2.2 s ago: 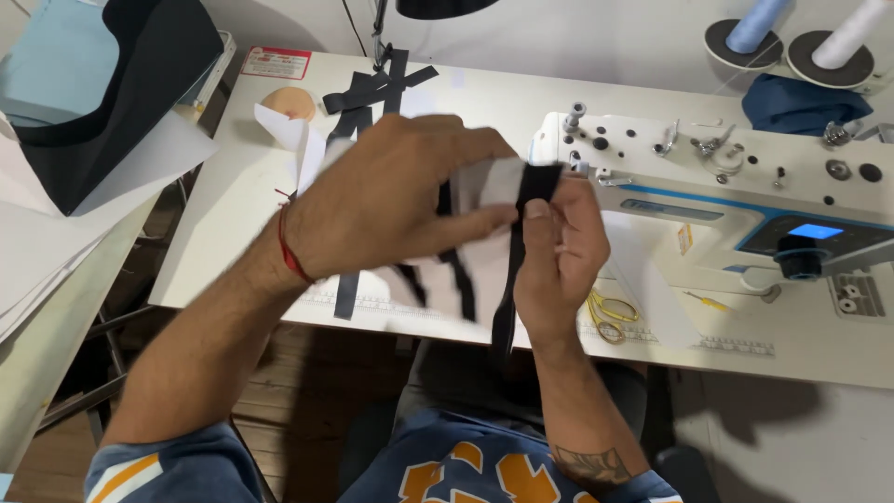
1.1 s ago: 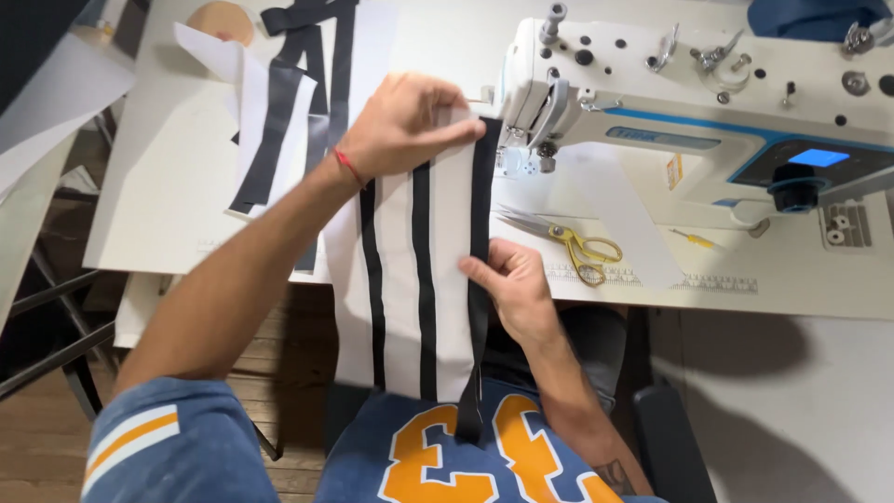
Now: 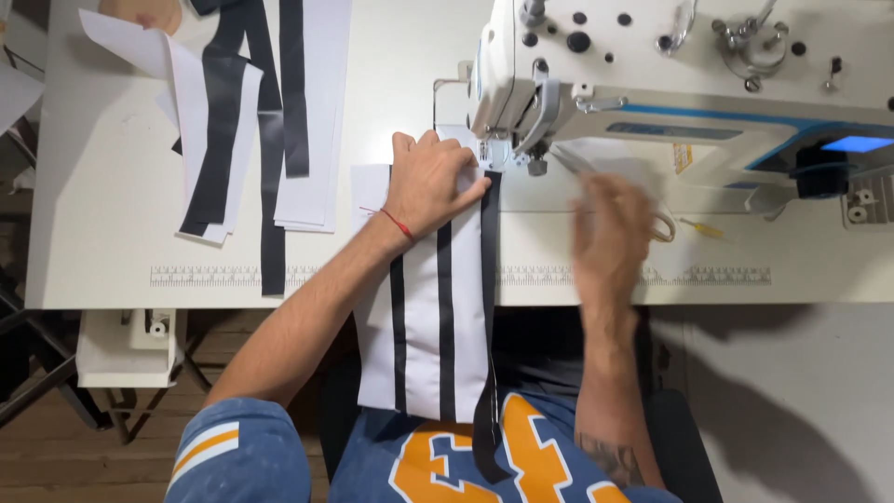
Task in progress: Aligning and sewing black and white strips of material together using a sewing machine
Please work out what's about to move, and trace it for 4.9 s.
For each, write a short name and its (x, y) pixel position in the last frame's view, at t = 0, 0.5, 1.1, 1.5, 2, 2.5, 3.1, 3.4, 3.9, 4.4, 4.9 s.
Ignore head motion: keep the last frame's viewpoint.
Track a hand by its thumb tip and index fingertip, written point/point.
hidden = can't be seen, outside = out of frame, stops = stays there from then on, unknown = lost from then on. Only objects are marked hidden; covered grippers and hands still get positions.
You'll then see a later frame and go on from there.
white fabric panel with black stripes: (426, 291) (429, 295) (430, 291) (430, 281) (433, 280) (433, 278) (434, 280) (431, 274) stops
left hand: (489, 183)/(469, 173) (495, 248)/(494, 193) (498, 253)/(494, 182) (499, 247)/(492, 175) (501, 250)/(490, 179) (483, 196)/(486, 161) (479, 191)/(479, 173) (494, 200)/(485, 170) (486, 214)/(491, 161) (484, 215)/(491, 160) (479, 267)/(493, 203)
right hand: (569, 204)/(571, 183) (493, 230)/(495, 197) (486, 229)/(494, 184) (490, 221)/(496, 178) (489, 217)/(494, 185) (493, 217)/(498, 189) (490, 213)/(492, 181) (492, 209)/(495, 174) (489, 205)/(496, 171) (492, 205)/(498, 171) (488, 239)/(494, 193)

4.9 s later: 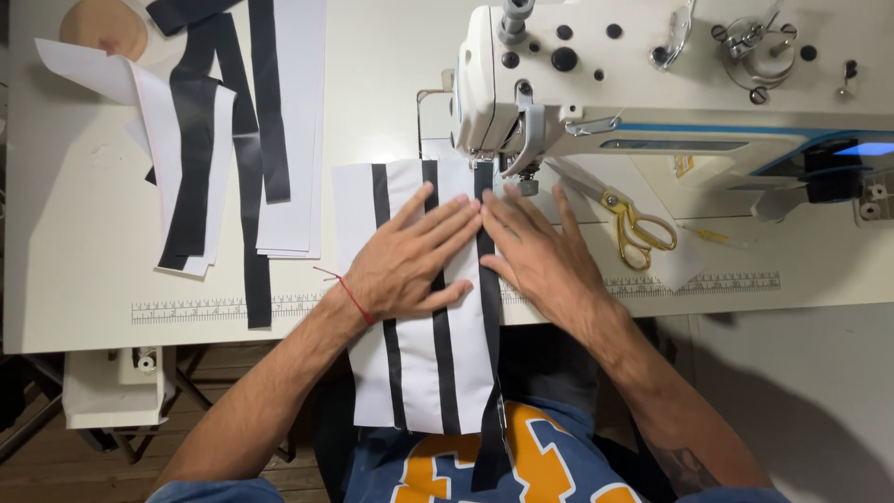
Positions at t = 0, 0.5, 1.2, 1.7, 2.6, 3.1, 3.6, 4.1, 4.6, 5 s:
white fabric panel with black stripes: (419, 291) (419, 298) (422, 296) (419, 296) (421, 295) (419, 291) (416, 292) (415, 294) (422, 280) (420, 255)
left hand: (472, 284)/(483, 216) (461, 293)/(475, 278) (474, 243)/(486, 191) (473, 245)/(479, 189) (472, 243)/(480, 191) (482, 270)/(485, 214) (481, 307)/(485, 218) (477, 315)/(488, 241) (477, 289)/(491, 224) (474, 263)/(490, 200)
right hand: (481, 253)/(484, 205) (480, 284)/(468, 245) (486, 295)/(474, 246) (691, 236)/(730, 203) (501, 287)/(487, 262) (477, 315)/(480, 309) (475, 342)/(482, 341) (479, 357)/(476, 349) (488, 338)/(481, 328) (493, 323)/(480, 306)

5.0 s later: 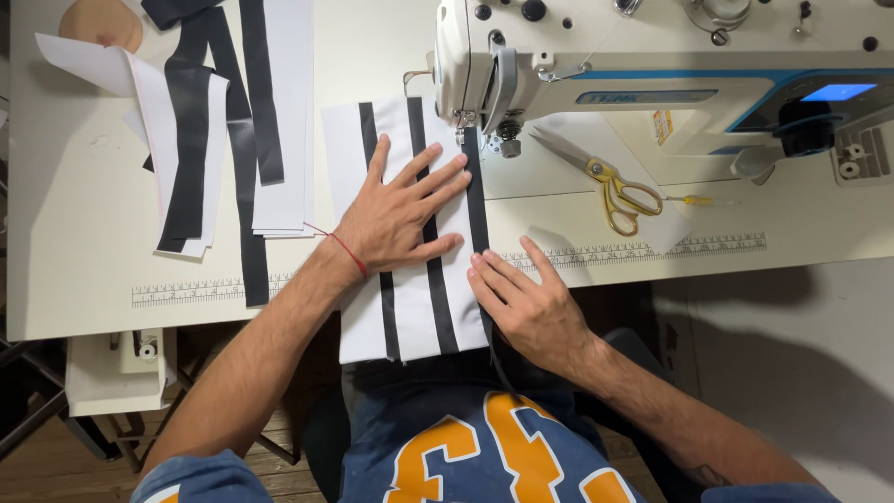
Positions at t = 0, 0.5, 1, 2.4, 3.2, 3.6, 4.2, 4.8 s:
white fabric panel with black stripes: (408, 228) (402, 200) (402, 167) (400, 148) (401, 154) (399, 147) (402, 135) (398, 96)
left hand: (461, 236)/(474, 173) (455, 229)/(470, 180) (452, 206)/(458, 167) (457, 264)/(474, 228) (453, 253)/(469, 232) (452, 259)/(473, 220) (448, 250)/(476, 219) (447, 217)/(477, 184)
right hand: (481, 290)/(467, 274) (502, 288)/(469, 248) (511, 273)/(470, 228) (486, 322)/(474, 290) (474, 284)/(462, 254) (478, 301)/(465, 273) (473, 292)/(465, 255) (468, 261)/(461, 219)

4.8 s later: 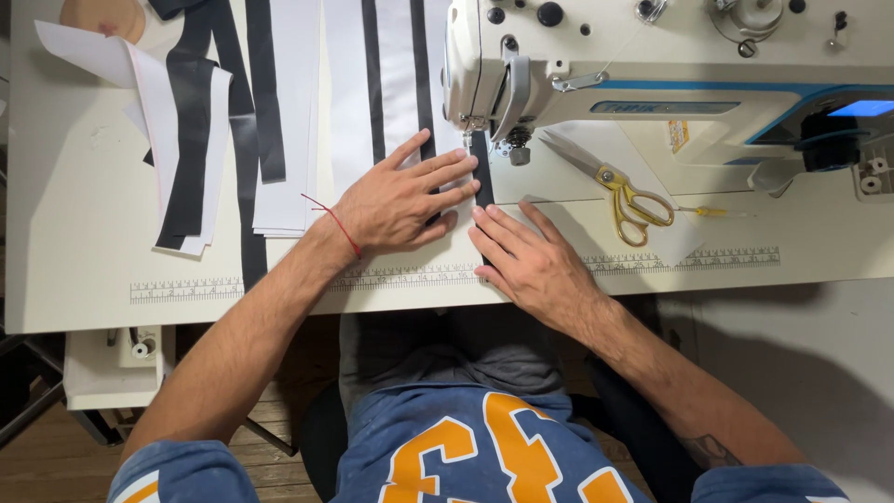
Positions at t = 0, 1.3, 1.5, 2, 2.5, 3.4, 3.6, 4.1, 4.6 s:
white fabric panel with black stripes: (404, 98) (399, 64) (399, 60) (391, 51) (390, 58) (401, 39) (395, 34) (281, 129) (266, 215)
gold-handled scissors: (613, 182) (613, 182) (613, 182) (613, 182) (613, 182) (602, 191) (621, 214) (484, 322) (397, 235)
left hand: (451, 222)/(483, 189) (446, 184)/(458, 155) (444, 180)/(458, 149) (441, 179)/(457, 141) (437, 180)/(453, 142) (393, 12)/outside (388, 12)/outside (209, 96)/(180, 81) (179, 230)/(168, 222)
right hand: (472, 269)/(465, 226) (452, 242)/(471, 191) (459, 244)/(473, 190) (630, 207)/(657, 189) (712, 218)/(721, 191) (651, 214)/(650, 180) (644, 240)/(667, 197) (516, 349)/(479, 365) (412, 250)/(378, 271)

